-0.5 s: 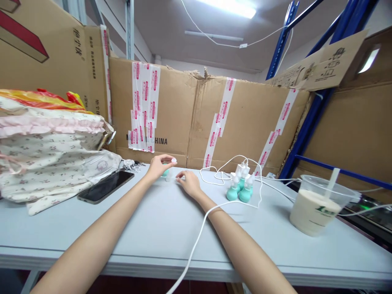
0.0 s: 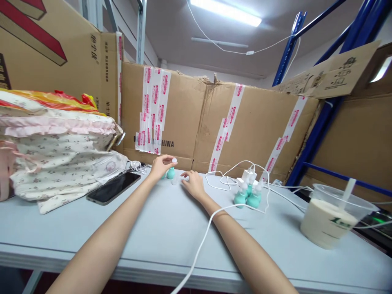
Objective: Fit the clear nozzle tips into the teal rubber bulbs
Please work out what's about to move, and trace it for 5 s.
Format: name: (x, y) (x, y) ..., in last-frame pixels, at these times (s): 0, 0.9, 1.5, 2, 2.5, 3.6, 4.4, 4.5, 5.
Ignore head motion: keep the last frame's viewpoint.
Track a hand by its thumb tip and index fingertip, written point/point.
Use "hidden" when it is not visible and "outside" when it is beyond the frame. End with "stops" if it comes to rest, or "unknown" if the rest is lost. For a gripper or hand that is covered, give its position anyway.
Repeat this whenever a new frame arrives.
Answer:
clear nozzle tip: (175, 162) (175, 165) (176, 167) (182, 169) (184, 168) (186, 167) stops
left hand: (177, 163)/(175, 160) (178, 181)/(177, 177) (179, 169)/(178, 164) (185, 172)/(182, 167) (187, 172)/(185, 162) (188, 166)/(187, 162) stops
right hand: (182, 180)/(180, 176) (195, 181)/(194, 181) (179, 181)/(179, 182) (187, 167)/(185, 167) stops

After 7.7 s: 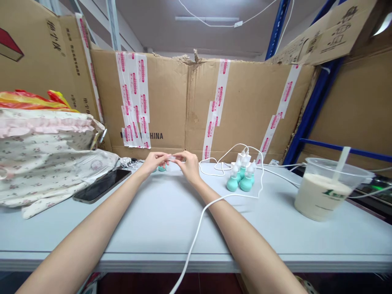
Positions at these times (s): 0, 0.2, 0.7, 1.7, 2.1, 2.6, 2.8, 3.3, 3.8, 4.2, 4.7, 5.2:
left hand: (172, 155)/(171, 160) (172, 155)/(172, 159) (171, 156)/(173, 158) (170, 158)/(172, 161) (170, 159)/(172, 161) (172, 156)/(173, 159) (172, 155)/(173, 158) (168, 153)/(169, 149) (179, 165)/(176, 159) (175, 159)/(175, 157) stops
right hand: (173, 158)/(173, 157) (172, 159)/(172, 157) (174, 159)/(172, 156) (172, 161)/(171, 159) (171, 162)/(170, 158) (173, 159)/(172, 155) (172, 159)/(172, 158) (180, 164)/(182, 158) (181, 159)/(180, 157) (179, 153)/(180, 153) stops

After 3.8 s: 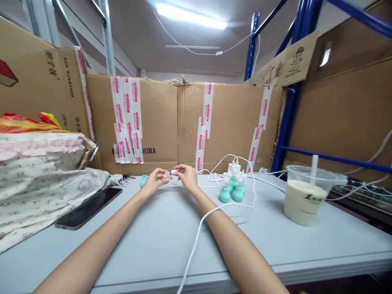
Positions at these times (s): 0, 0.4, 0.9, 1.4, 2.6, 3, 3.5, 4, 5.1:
teal rubber bulb: (144, 180) (144, 180) (144, 180) (144, 180) (144, 180) (144, 180) (142, 167) (161, 177) (162, 179)
left hand: (172, 180)/(168, 174) (168, 174)/(168, 171) (168, 170)/(168, 169) (167, 171)/(170, 171) (170, 180)/(168, 162) (155, 176)/(147, 162) (146, 162)/(144, 160) (169, 176)/(166, 177) (169, 180)/(163, 181)
right hand: (173, 173)/(173, 172) (171, 167)/(172, 168) (171, 166)/(172, 166) (170, 168)/(174, 169) (165, 175)/(168, 175) (170, 174)/(171, 170) (169, 172)/(171, 168) (171, 172)/(171, 170) (167, 179)/(166, 178)

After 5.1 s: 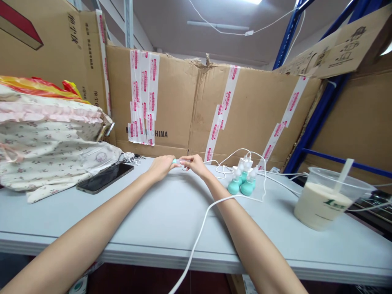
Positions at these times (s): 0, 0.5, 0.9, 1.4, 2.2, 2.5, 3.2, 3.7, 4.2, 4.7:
teal rubber bulb: (174, 162) (177, 161) (176, 162) (176, 161) (176, 157) (178, 155) (183, 159) (182, 161) (205, 169) (228, 180)
clear nozzle tip: (180, 163) (181, 162) (181, 163) (181, 162) (181, 147) (186, 146) (189, 149) (188, 149) (208, 158) (230, 169)
left hand: (180, 164)/(174, 164) (180, 163)/(173, 162) (182, 165)/(174, 163) (183, 164)/(175, 162) (172, 147)/(176, 144) (167, 145)/(169, 142) (181, 157)/(179, 148) (183, 166)/(181, 155) (186, 170)/(186, 157) (178, 165)/(178, 163)
right hand: (179, 162)/(178, 161) (178, 161)/(177, 161) (178, 163)/(177, 162) (177, 161)/(176, 161) (173, 161)/(175, 154) (176, 156)/(177, 151) (178, 161)/(182, 155) (184, 152)/(183, 150) (206, 156)/(205, 155) (229, 167)/(229, 165)

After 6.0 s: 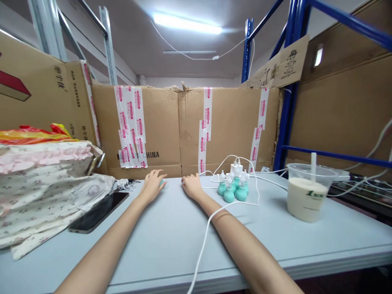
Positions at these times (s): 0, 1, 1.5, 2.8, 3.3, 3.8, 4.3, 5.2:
clear nozzle tip: hidden (169, 183) (159, 169) (180, 184) (183, 182) stops
left hand: (167, 182)/(168, 177) (169, 184)/(171, 168) (156, 166)/(146, 156) (181, 186)/(182, 183) (182, 184)/(182, 182) (181, 180)/(185, 180) (181, 180)/(182, 178) (181, 180)/(182, 178)
right hand: (183, 184)/(183, 183) (171, 187)/(169, 190) (170, 188)/(168, 189) (184, 179)/(181, 180) stops

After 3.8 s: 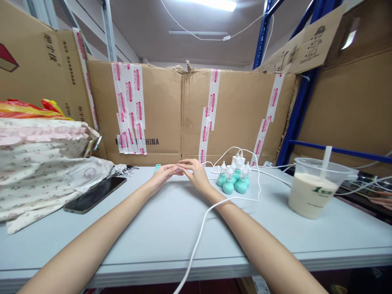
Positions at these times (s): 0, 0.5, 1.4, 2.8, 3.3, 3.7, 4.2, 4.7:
clear nozzle tip: (181, 169) (180, 168) (181, 168) (181, 169) (181, 169) (179, 169) (179, 168) (174, 167)
left hand: (179, 168)/(183, 168) (179, 168)/(181, 166) (179, 168)/(181, 166) (179, 168)/(180, 166) (179, 168)/(180, 165) (178, 167)/(178, 163) (177, 165)/(176, 158) (177, 163)/(170, 159)

